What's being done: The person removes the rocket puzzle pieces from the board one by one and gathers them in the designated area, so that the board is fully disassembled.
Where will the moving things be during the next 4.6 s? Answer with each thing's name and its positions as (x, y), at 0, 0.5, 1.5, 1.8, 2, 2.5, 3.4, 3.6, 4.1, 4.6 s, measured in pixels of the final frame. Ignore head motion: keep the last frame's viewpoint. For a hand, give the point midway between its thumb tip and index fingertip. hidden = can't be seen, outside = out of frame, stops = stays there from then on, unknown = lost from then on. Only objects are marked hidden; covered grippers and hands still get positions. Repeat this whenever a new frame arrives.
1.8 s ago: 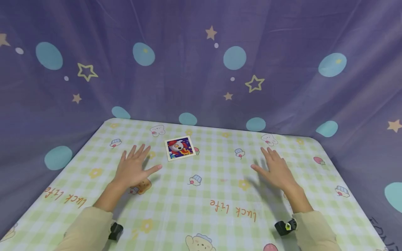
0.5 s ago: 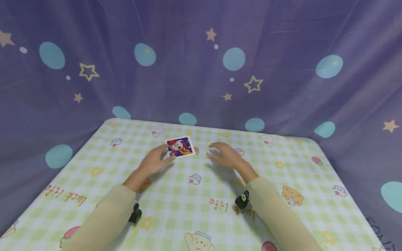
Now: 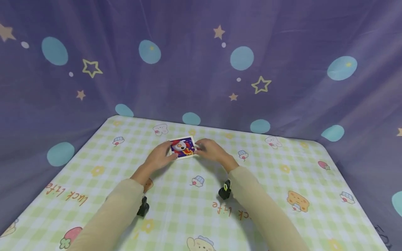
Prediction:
wooden rocket puzzle board: (183, 148) (182, 148) (189, 155) (193, 159) (194, 161) (203, 169) (209, 181) (209, 182) (210, 185) (210, 185)
left hand: (169, 148) (173, 148) (180, 156) (183, 159) (185, 161) (193, 169) (199, 181) (200, 183) (200, 186) (210, 192)
right hand: (191, 148) (183, 147) (189, 157) (193, 160) (196, 162) (206, 171) (212, 183) (213, 185) (214, 187) (214, 178)

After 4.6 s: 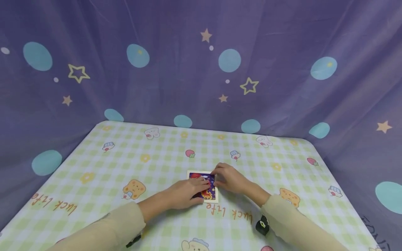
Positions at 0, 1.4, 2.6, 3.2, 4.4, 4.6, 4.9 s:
dark blue corner puzzle piece: (211, 177) (211, 177) (212, 178) (211, 178) (247, 178) (252, 180) (255, 181)
right hand: (207, 179) (205, 179) (206, 175) (208, 174) (243, 174) (248, 176) (252, 177)

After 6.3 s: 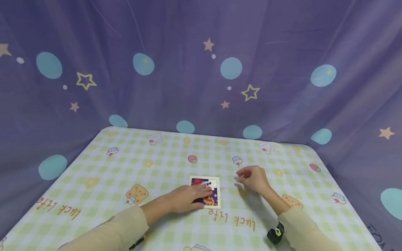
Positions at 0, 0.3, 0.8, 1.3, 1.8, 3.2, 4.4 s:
left hand: (204, 200) (204, 200) (204, 200) (199, 201) (194, 201) stops
right hand: (233, 177) (214, 182) (207, 186) (206, 187) (204, 185) (203, 182) (201, 180)

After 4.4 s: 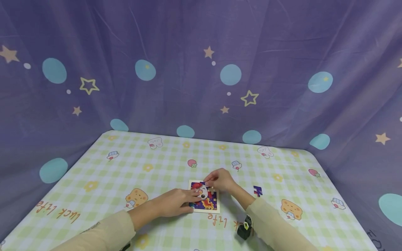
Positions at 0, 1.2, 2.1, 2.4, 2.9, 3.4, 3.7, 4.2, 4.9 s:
red, white and blue edge puzzle piece: (205, 185) (212, 185) (237, 186) (239, 186) (241, 186) stops
right hand: (200, 183) (211, 181) (234, 182) (237, 182) (239, 182) (239, 183) (239, 183) (231, 182) (204, 184)

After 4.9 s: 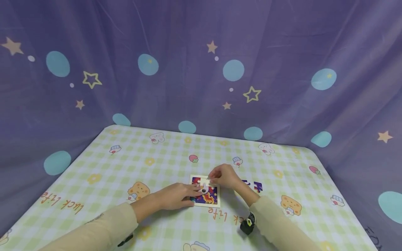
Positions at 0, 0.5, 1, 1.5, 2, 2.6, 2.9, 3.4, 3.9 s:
right hand: (205, 180) (197, 182) (197, 182) (197, 181) (197, 182) (195, 180) stops

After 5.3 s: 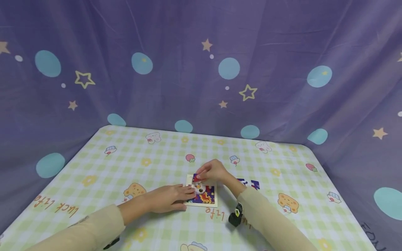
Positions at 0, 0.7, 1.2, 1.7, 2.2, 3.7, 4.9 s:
red and blue corner puzzle piece: (197, 178) (213, 176) (224, 179) (228, 179) (228, 180) hidden hidden
left hand: (188, 202) (187, 201) (187, 201) (188, 201) (188, 201) (188, 199) (199, 207)
right hand: (192, 176) (208, 174) (219, 176) (223, 176) (223, 177) (205, 188) (206, 188)

